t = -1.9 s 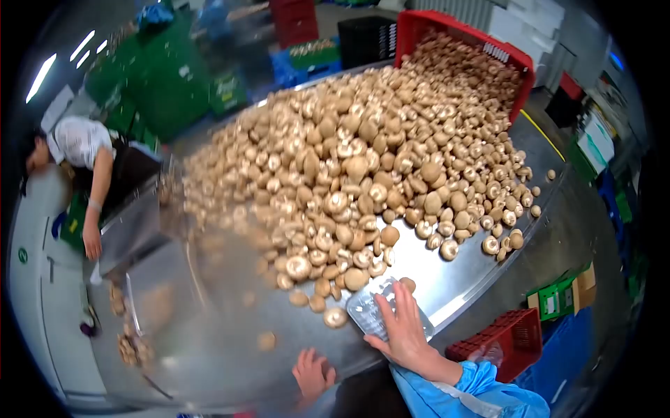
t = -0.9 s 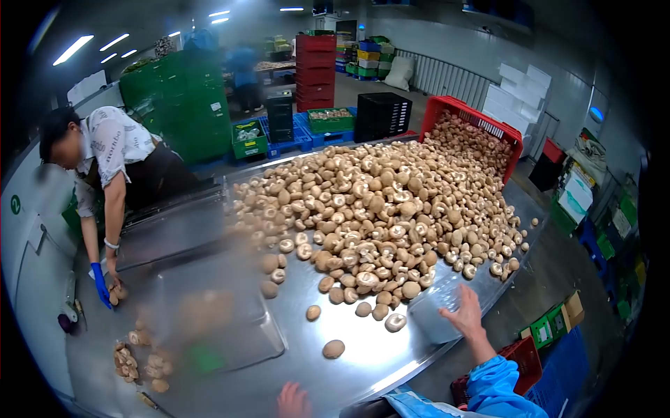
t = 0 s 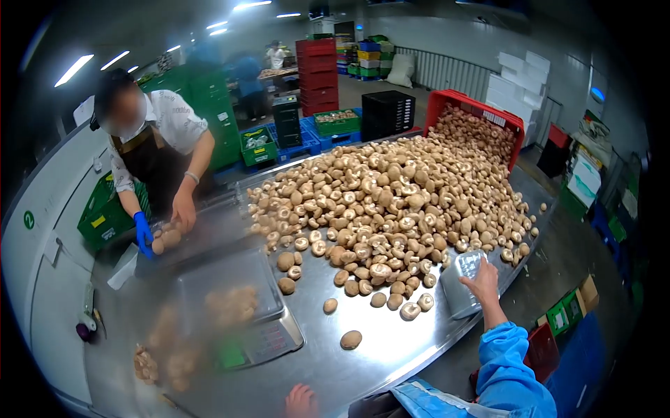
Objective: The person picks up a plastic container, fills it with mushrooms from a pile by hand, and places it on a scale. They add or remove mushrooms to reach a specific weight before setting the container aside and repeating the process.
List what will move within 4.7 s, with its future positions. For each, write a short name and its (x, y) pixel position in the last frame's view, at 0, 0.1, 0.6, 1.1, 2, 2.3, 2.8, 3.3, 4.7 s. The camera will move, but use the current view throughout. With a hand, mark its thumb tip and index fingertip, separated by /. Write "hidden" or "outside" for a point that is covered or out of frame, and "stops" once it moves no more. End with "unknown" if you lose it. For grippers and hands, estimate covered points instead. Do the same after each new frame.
clear plastic container: hidden hidden hidden hidden (397, 332) (408, 342) (396, 286) (390, 290) (382, 331)
left hand: (315, 401)/(311, 392) (315, 402)/(312, 392) (315, 401)/(314, 393) (318, 397)/(315, 387) (365, 331)/(367, 330) (387, 354)/(385, 353) (376, 287)/(375, 284) (372, 299)/(371, 294) (364, 331)/(344, 320)
right hand: (463, 281)/(483, 259) (463, 281)/(484, 258) (463, 280)/(484, 259) (465, 279)/(484, 257) (446, 302)/(417, 313) (436, 338)/(435, 329) (418, 280)/(414, 279) (418, 289)/(415, 283) (415, 328)/(408, 321)

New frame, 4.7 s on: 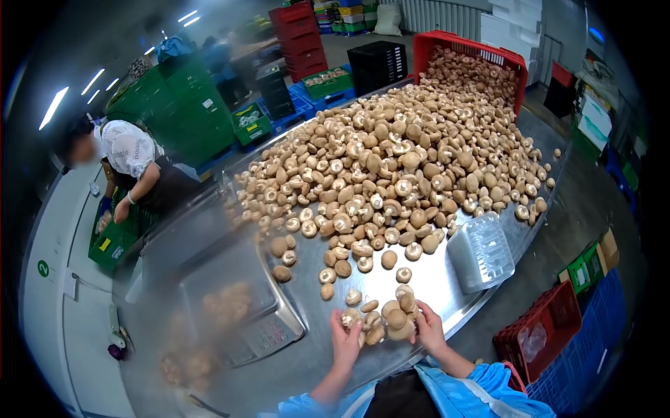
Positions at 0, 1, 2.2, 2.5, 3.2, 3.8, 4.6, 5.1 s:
clear plastic container: (379, 319) (378, 319) (289, 324) (245, 305) (236, 299) stops
left hand: (358, 321)/(338, 308) (340, 315)/(335, 307) (259, 342)/(260, 337) (223, 328)/(223, 323) (204, 328)/(201, 322) (240, 310)/(220, 286) (245, 310)/(225, 285) (330, 360)/(314, 335)
right hand: (416, 313)/(409, 304) (414, 314)/(408, 304) (326, 318)/(322, 307) (273, 300)/(272, 287) (284, 294)/(281, 279) (256, 290)/(249, 271) (249, 284)/(242, 267) (347, 365)/(334, 360)

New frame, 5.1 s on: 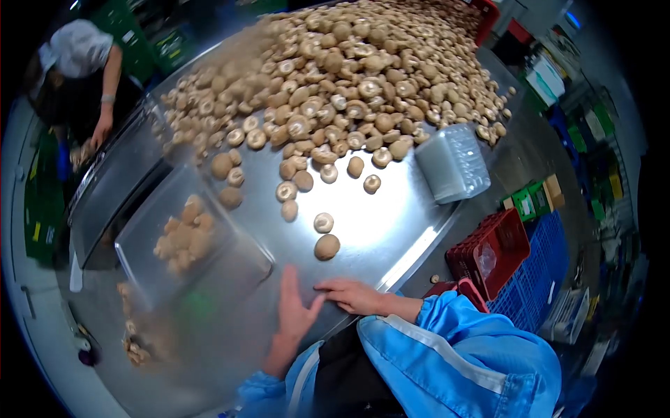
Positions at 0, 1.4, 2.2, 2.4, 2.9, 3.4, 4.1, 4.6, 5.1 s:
clear plastic container: hidden hidden hidden hidden (364, 257) (350, 195) (329, 162) (264, 203) (187, 242)
left hand: (316, 295)/(291, 268) (316, 235)/(290, 224) (339, 275)/(331, 256) (313, 260)/(308, 244) (329, 259)/(326, 255) (323, 205)/(323, 202) (305, 175)/(299, 165) (237, 243)/(233, 225) (174, 278)/(170, 269)
right hand: (334, 297)/(320, 294) (447, 175)/(471, 153) (448, 173)/(452, 158) (386, 222)/(380, 214) (389, 253)/(387, 238) (373, 188)/(369, 180) (363, 165)/(362, 155) (309, 198)/(302, 180) (227, 233)/(224, 210)

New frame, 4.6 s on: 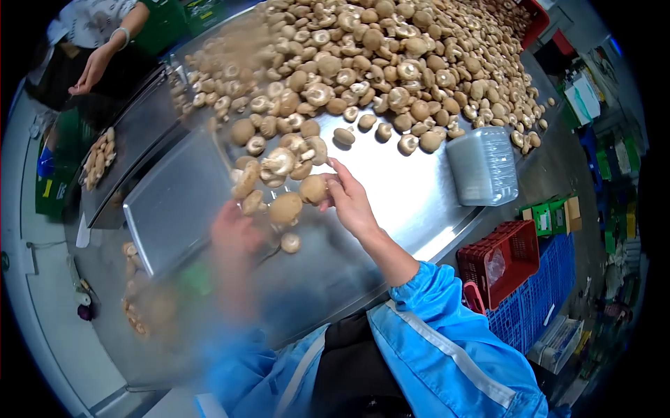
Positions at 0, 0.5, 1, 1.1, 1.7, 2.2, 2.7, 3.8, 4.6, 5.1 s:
clear plastic container: (281, 180) (195, 211) (195, 209) (195, 209) (195, 209) (195, 209) (195, 209) (198, 200) (101, 147) (101, 147)
small brown mushroom: (290, 242) (290, 242) (290, 242) (290, 242) (286, 247) (291, 222) (275, 191) (296, 200) stops
left hand: (247, 218)/(245, 198) (179, 246)/(176, 235) (202, 244)/(192, 229) (205, 244)/(193, 225) (153, 250)/(140, 240) (150, 250)/(131, 236) (151, 254)/(126, 236) (211, 224)/(178, 194) (275, 157)/(241, 157) (258, 127)/(230, 124)
right hand: (330, 180)/(325, 160) (238, 206)/(238, 181) (271, 215)/(262, 205) (278, 220)/(269, 211) (287, 255)/(275, 242) (282, 235)/(282, 211) (265, 207)/(261, 184) (217, 205)/(219, 167) (506, 172)/(519, 157) (492, 167)/(508, 151)

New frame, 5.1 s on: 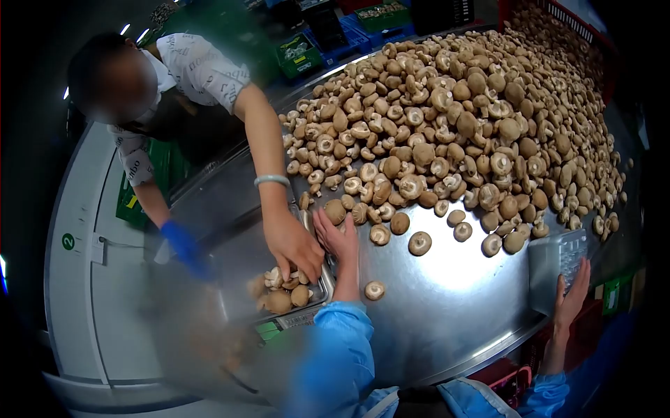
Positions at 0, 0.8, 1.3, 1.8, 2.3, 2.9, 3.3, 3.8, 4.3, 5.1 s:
clear plastic container: hidden hidden hidden (539, 294) (404, 318) (399, 212) (398, 202) (377, 241) (276, 284) (265, 290)
small brown mushroom: (374, 291) (388, 274) (397, 264) (390, 266) (390, 266) hidden hidden hidden hidden hidden
left hand: (348, 215)/(321, 207) (382, 277)/(352, 261) (407, 264)/(374, 247) (430, 320)/(427, 286) (371, 317)/(374, 315) (370, 213)/(368, 206) (370, 217)/(366, 206) (340, 264)/(340, 250) (251, 300)/(253, 290) (265, 286)/(251, 261)
right hand: (565, 276)/(584, 258) (560, 278)/(588, 261) (556, 280)/(585, 263) (517, 327)/(550, 285) (444, 316)/(438, 313) (426, 218)/(422, 212) (430, 208)/(426, 200) (421, 252)/(419, 235) (315, 296)/(313, 277) (276, 304)/(256, 262)

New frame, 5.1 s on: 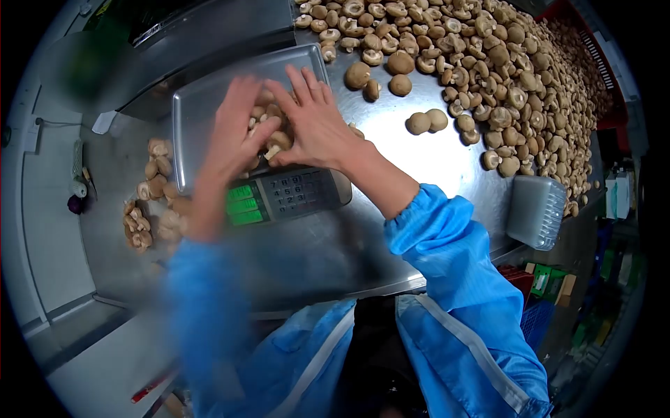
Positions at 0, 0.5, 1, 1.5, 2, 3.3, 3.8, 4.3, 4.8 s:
clear plastic container: (268, 127) (258, 141) (137, 53) stops
clear plastic container: hidden hidden hidden hidden hidden (505, 238) (477, 209) (494, 129) (492, 147)
left hand: (272, 121)/(259, 83) (282, 120)/(274, 91) (223, 138)/(217, 111) (222, 151)/(214, 121) (346, 218)/(341, 187) (496, 217)/(510, 185) (462, 200)/(455, 191) (479, 115)/(480, 115) (470, 137)/(468, 129)
right hand: (277, 152)/(272, 82) (291, 147)/(291, 84) (444, 128)/(439, 109) (264, 157)/(246, 130) (536, 221)/(562, 218) (507, 269)/(505, 229) (495, 225)/(496, 213) (515, 140)/(510, 137) (517, 164)/(509, 156)

